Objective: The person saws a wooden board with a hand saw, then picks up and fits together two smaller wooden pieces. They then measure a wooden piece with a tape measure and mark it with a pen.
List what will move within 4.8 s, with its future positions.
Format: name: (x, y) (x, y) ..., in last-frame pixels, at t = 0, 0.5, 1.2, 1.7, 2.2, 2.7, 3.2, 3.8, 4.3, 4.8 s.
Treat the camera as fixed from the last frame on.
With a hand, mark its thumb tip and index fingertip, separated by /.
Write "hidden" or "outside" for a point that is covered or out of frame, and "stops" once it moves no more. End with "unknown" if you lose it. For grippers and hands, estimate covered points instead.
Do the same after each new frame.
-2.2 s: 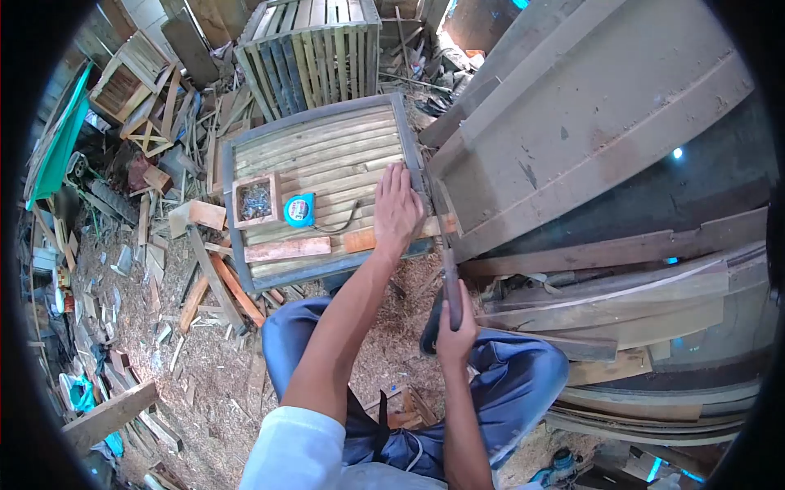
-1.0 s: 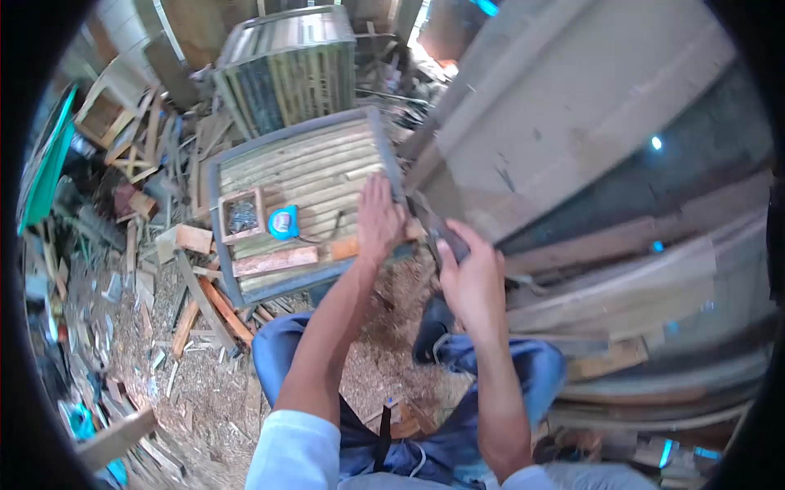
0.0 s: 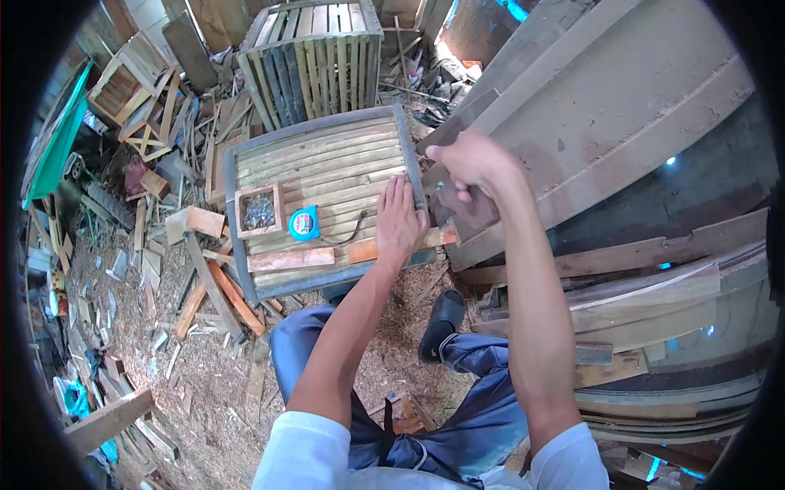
hand saw: (451, 200) (458, 263) (477, 273) (474, 266) (459, 233) (449, 225) (465, 240) (447, 246) (455, 282) (468, 271)
right hand: (430, 152)/(455, 179) (458, 304)/(473, 283) (493, 322)/(507, 299) (489, 293)/(492, 282) (485, 218)/(485, 239) (456, 189)/(464, 215) (476, 264)/(480, 250) (456, 297)/(459, 289) (455, 327)/(475, 300) (477, 321)/(494, 286)

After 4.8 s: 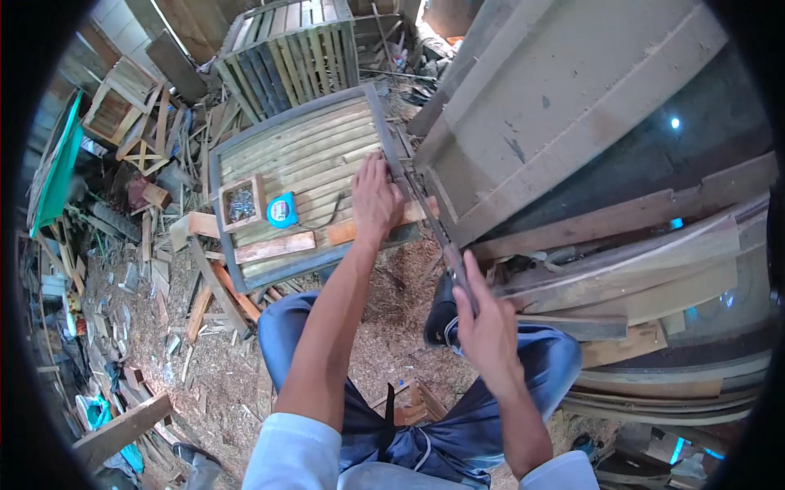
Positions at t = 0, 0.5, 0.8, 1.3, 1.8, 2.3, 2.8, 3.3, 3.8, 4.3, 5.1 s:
hand saw: (442, 239) (438, 203) (426, 206) (429, 223) (437, 237) (427, 221) (447, 276) (448, 221) (425, 202) (431, 235) (479, 279)
short orange wooden board: (365, 225) (364, 226) (363, 224) (366, 227) (366, 224) (369, 222) (370, 225) (370, 222) (368, 223) (379, 222) (381, 222)
right hand: (457, 294)/(473, 253) (449, 257)/(464, 235) (437, 252)/(451, 227) (431, 275)/(445, 248) (445, 300)/(462, 274) (431, 266)/(447, 236) (462, 350)/(477, 322) (453, 272)/(470, 244) (435, 263)/(450, 236) (434, 295)/(449, 265) (500, 371)/(518, 345)

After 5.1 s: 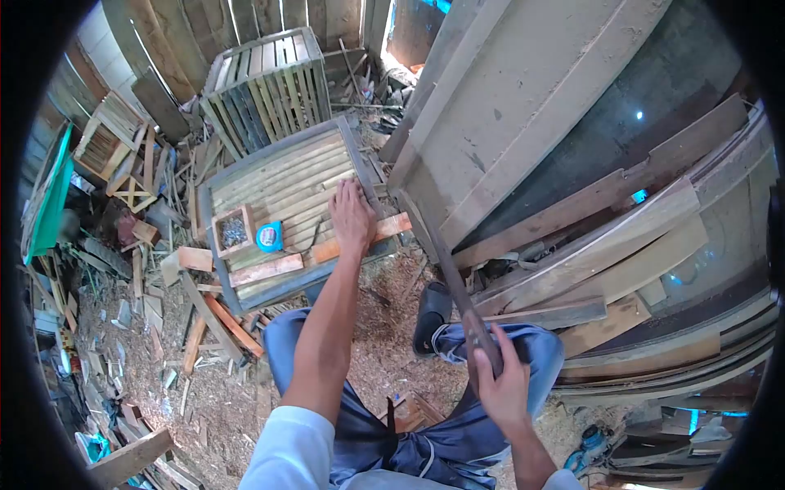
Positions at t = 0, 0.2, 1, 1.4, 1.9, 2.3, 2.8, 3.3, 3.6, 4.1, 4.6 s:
hand saw: (449, 272) (430, 224) (455, 231) (459, 237) (443, 255) (419, 247) (394, 199) (408, 232) (412, 218) (390, 189) (407, 224)
short orange wooden board: (361, 239) (360, 240) (371, 232) (381, 233) (362, 236) stops
left hand: (361, 196)/(358, 183) (372, 208)/(371, 195) (384, 229)/(381, 224) (383, 224)/(385, 219) (366, 198)/(346, 184) (366, 197)/(344, 180) stops
right hand: (480, 352)/(494, 328) (462, 277)/(468, 260) (477, 252)/(493, 238) (475, 259)/(480, 270) (453, 296)/(462, 297) (442, 304)/(453, 307) (408, 227)/(418, 234) (413, 284)/(417, 291) (435, 256)/(447, 267) (398, 203)/(413, 214) (415, 259)/(416, 262)

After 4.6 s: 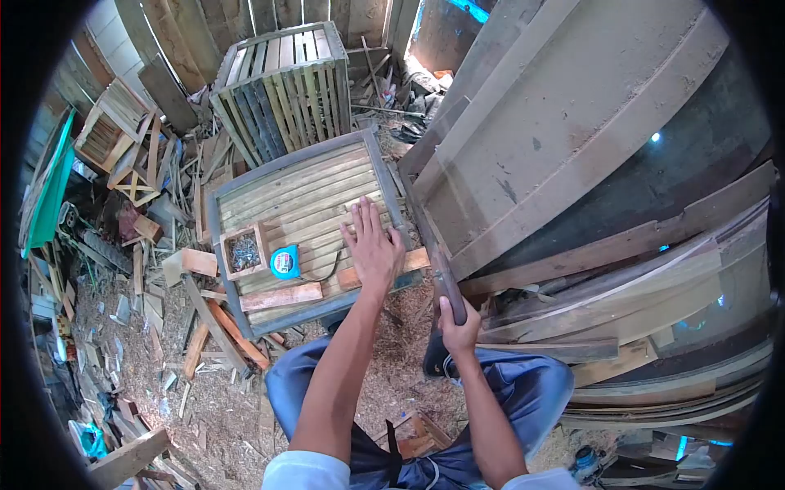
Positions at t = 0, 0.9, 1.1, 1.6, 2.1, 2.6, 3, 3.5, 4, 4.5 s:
hand saw: (437, 260) (464, 286) (460, 273) (437, 242) (461, 248) (369, 216) (359, 228) stops
short orange wooden board: (385, 268) (390, 267) (388, 269) (386, 267) (387, 270) (304, 299) (298, 337) (238, 343) (261, 344) (244, 334)
left hand: (389, 229)/(370, 203) (387, 228)/(369, 201) (387, 229)/(368, 204) (388, 225)/(370, 203) (408, 279)/(406, 256) (301, 282)/(263, 246) (271, 308)/(258, 284) (180, 348)/(176, 339) (219, 330)/(217, 324) (195, 308)/(208, 306)
right hand: (442, 297)/(442, 298) (493, 324)/(500, 336) (495, 290)/(502, 308) (459, 250)/(454, 261) (484, 252)/(484, 262) (380, 269)/(391, 255) (369, 279)/(368, 277) (326, 321)/(329, 322) (295, 297)/(289, 292) (272, 307)/(268, 296)

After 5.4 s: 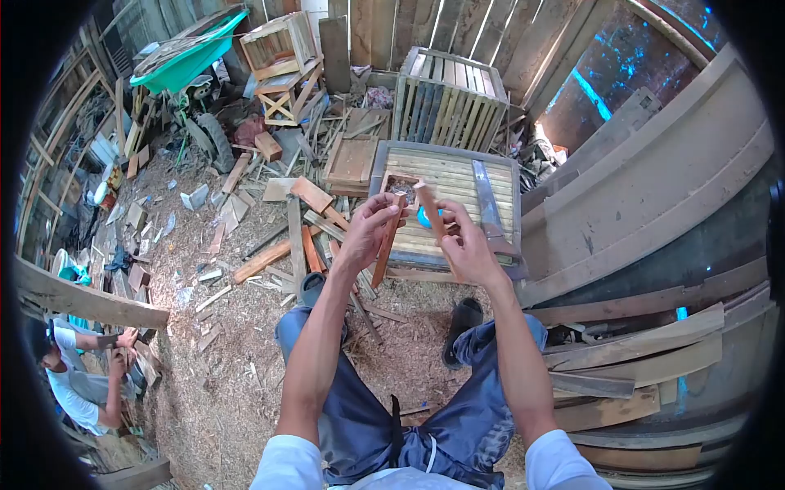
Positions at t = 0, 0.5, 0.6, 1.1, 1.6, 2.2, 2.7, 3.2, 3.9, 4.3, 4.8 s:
short orange wooden board: (386, 245) (383, 246) (380, 245) (381, 251) (378, 254) (375, 253) (375, 247) (380, 246) (404, 248) stops
short pinkish-orange wooden board: (438, 227) (434, 226) (429, 229) (426, 239) (430, 237) (433, 236) (447, 220) (439, 225) (421, 240) (413, 247) (414, 251)
right hand: (443, 237)/(438, 206) (443, 237)/(430, 199) (443, 241)/(424, 197) (433, 244)/(417, 199) (435, 242)/(420, 201) (437, 238)/(424, 202) (453, 225)/(442, 196) (430, 225)/(430, 199) (414, 241)/(416, 203) (403, 240)/(408, 206) (401, 241)/(408, 209)

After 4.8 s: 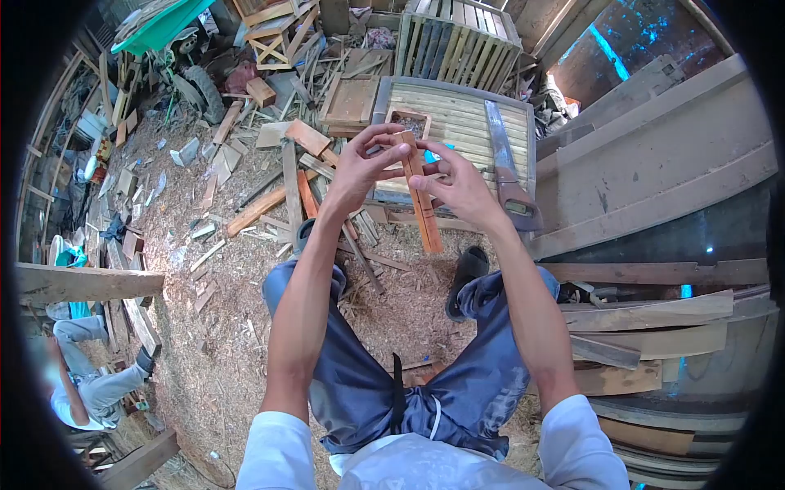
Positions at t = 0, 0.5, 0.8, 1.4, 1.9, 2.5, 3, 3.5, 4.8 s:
short orange wooden board: (416, 196) (415, 195) (416, 197) (415, 197) (410, 199) (407, 187) (404, 184) (406, 188) (411, 187)
short pinkish-orange wooden board: (426, 194) (424, 193) (426, 195) (425, 194) (419, 196) (411, 179) (408, 174) (409, 175) (417, 174)
left hand: (407, 146)/(403, 128) (406, 145)/(401, 132) (406, 145)/(401, 131) (406, 145)/(399, 128) (399, 150)/(389, 134) (384, 174)/(367, 158) (387, 202)/(394, 162) (383, 210)/(388, 165) (297, 241)/(294, 235)
right hand: (411, 181)/(418, 145) (410, 179)/(420, 146) (410, 176)/(419, 144) (410, 175)/(420, 141) (398, 200)/(409, 158) (435, 188)/(427, 175) (429, 192)/(424, 171) (401, 200)/(412, 163) (336, 239)/(332, 229)

